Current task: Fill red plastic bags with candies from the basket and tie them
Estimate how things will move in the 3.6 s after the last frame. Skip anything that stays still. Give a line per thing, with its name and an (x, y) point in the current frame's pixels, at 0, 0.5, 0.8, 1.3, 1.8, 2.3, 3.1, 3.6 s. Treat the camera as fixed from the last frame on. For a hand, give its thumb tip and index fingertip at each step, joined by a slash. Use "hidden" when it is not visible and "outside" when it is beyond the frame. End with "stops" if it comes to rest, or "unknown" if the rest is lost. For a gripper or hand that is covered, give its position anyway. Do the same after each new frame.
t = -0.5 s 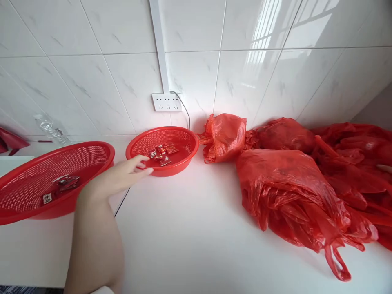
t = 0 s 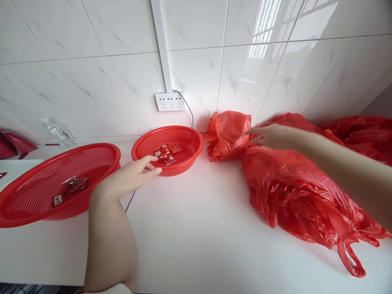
red plastic bag with handles: hidden hidden hidden (253, 102) (244, 110) (209, 156) (215, 150) (184, 156)
left hand: (162, 167)/(158, 161) (167, 173)/(167, 162) (164, 169)/(163, 159) (160, 166)/(159, 158) (163, 148)/(161, 133) (199, 167)/(193, 146) (182, 168)/(178, 171) (164, 142)/(168, 144)
right hand: (255, 134)/(254, 132) (229, 132)/(235, 132) (233, 140)/(238, 130) (261, 99)/(249, 102) (251, 103)/(238, 106) (214, 150)/(207, 161) (244, 132)/(235, 135) (224, 169)/(223, 161)

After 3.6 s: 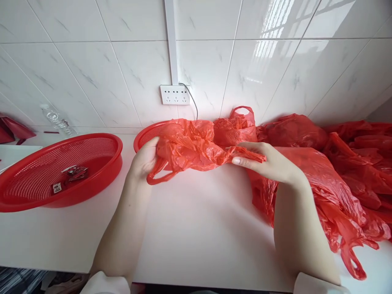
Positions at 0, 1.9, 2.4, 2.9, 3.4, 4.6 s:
red plastic bag with handles: (191, 149) (193, 206) (192, 207) (200, 208) (209, 208) (209, 208)
red perforated basket: (153, 136) (153, 136) (153, 136) (153, 136) (177, 141) (189, 131)
left hand: (170, 133)/(174, 135) (179, 212)/(189, 202) unknown

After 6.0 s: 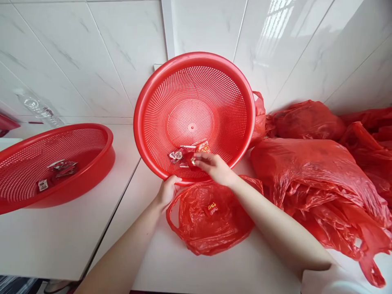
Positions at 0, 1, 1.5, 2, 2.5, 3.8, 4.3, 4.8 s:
red perforated basket: (194, 118) (182, 118) (183, 118) (182, 118) (182, 118) (181, 123) (186, 119) (215, 125)
dark red and gold candy: (195, 161) (206, 159) (205, 144) (204, 145) (212, 184) (213, 198) stops
red candy with round white label: hidden hidden hidden hidden hidden (211, 142) (227, 185) (221, 210)
red and white patterned candies: (176, 155) (176, 155) (176, 155) (176, 155) (176, 155) (176, 155) (176, 155) (188, 162)
left hand: (182, 179)/(190, 171) (177, 174)/(188, 170) (177, 174)/(187, 170) (178, 174)/(187, 170) (178, 174)/(189, 169) (177, 174)/(188, 170) (180, 175)/(190, 171) (194, 186)/(198, 178)
right hand: (197, 163)/(190, 158) (206, 155)/(204, 153) (209, 149)/(212, 146) (210, 149)/(215, 148) (209, 171)/(209, 175) (215, 142)/(216, 129) (213, 180)/(205, 179) (194, 169)/(184, 161)

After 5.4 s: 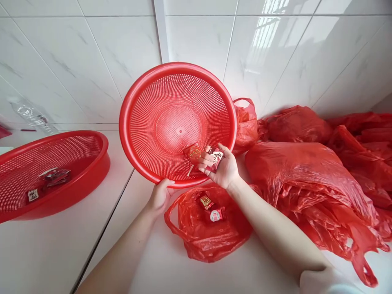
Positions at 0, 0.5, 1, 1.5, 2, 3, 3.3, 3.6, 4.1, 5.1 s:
red perforated basket: (178, 125) (170, 121) (177, 123) (178, 125) (179, 126) (182, 127) (182, 128) (182, 126) (180, 125) (192, 132)
red and white patterned candies: (214, 158) (216, 166) (215, 211) stops
red snack packet with white cartoon: (195, 170) (195, 170) (197, 173) (205, 155) (200, 160) (193, 175) (191, 173) (194, 182) (195, 177) (206, 209)
orange-red snack packet: (194, 152) (194, 152) (194, 152) (194, 152) (194, 152) (194, 152) (194, 152) (194, 152) (194, 152) (193, 162)
left hand: (175, 181)/(184, 175) (172, 178)/(179, 171) (174, 180)/(181, 174) (175, 181)/(182, 172) (176, 181)/(184, 174) (177, 183)/(184, 179) (178, 183)/(186, 178) (177, 182)/(185, 176) (175, 181)/(181, 175) (182, 187)/(186, 184)
right hand: (216, 143)/(210, 151) (211, 144)/(199, 165) (200, 181)/(193, 169) (204, 160)/(201, 157) (200, 167)/(199, 161) (199, 175)/(205, 178) (200, 167)/(208, 180) (199, 175)/(205, 178) (200, 167)/(207, 173) (196, 170)/(195, 159)

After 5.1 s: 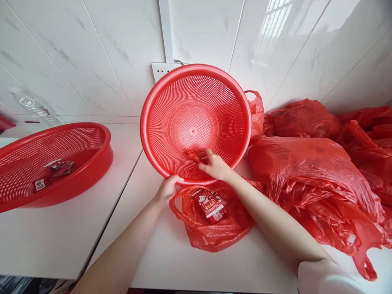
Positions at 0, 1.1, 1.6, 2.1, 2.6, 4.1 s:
red perforated basket: (195, 124) (185, 122) stops
orange-red snack packet: (196, 155) (201, 152) (201, 152) (203, 153) (208, 161) (212, 174)
left hand: (184, 179)/(188, 176) (180, 176)/(188, 167) (179, 175)/(189, 167) (180, 175)/(189, 167) (180, 176)/(188, 170) (179, 175)/(184, 173)
right hand: (199, 163)/(197, 152) (202, 157)/(199, 150) (206, 145)/(201, 147) (207, 145)/(205, 149) (206, 150)/(212, 157) (212, 152)/(208, 166)

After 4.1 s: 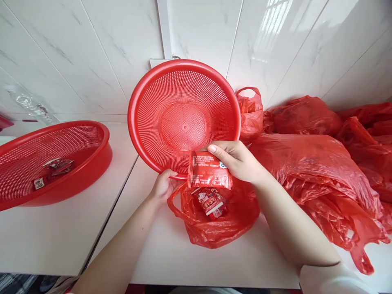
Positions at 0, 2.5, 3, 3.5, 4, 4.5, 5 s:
red plastic bag with handles: (214, 214) (214, 214) (214, 214) (223, 219) (217, 212) (184, 193) (182, 203)
red perforated basket: (184, 119) outside outside stops
red perforated basket: (50, 163) (156, 137) (160, 132) stops
orange-red snack packet: (210, 171) hidden hidden (229, 209) hidden hidden hidden
left hand: (178, 173)/(183, 171) (171, 167)/(175, 156) unknown
right hand: (210, 149)/(206, 163) (53, 236)/(78, 201) (96, 241)/(87, 217) (261, 189)/(267, 191) (260, 153)/(272, 159) (228, 147)/(216, 138) (212, 148)/(208, 142)

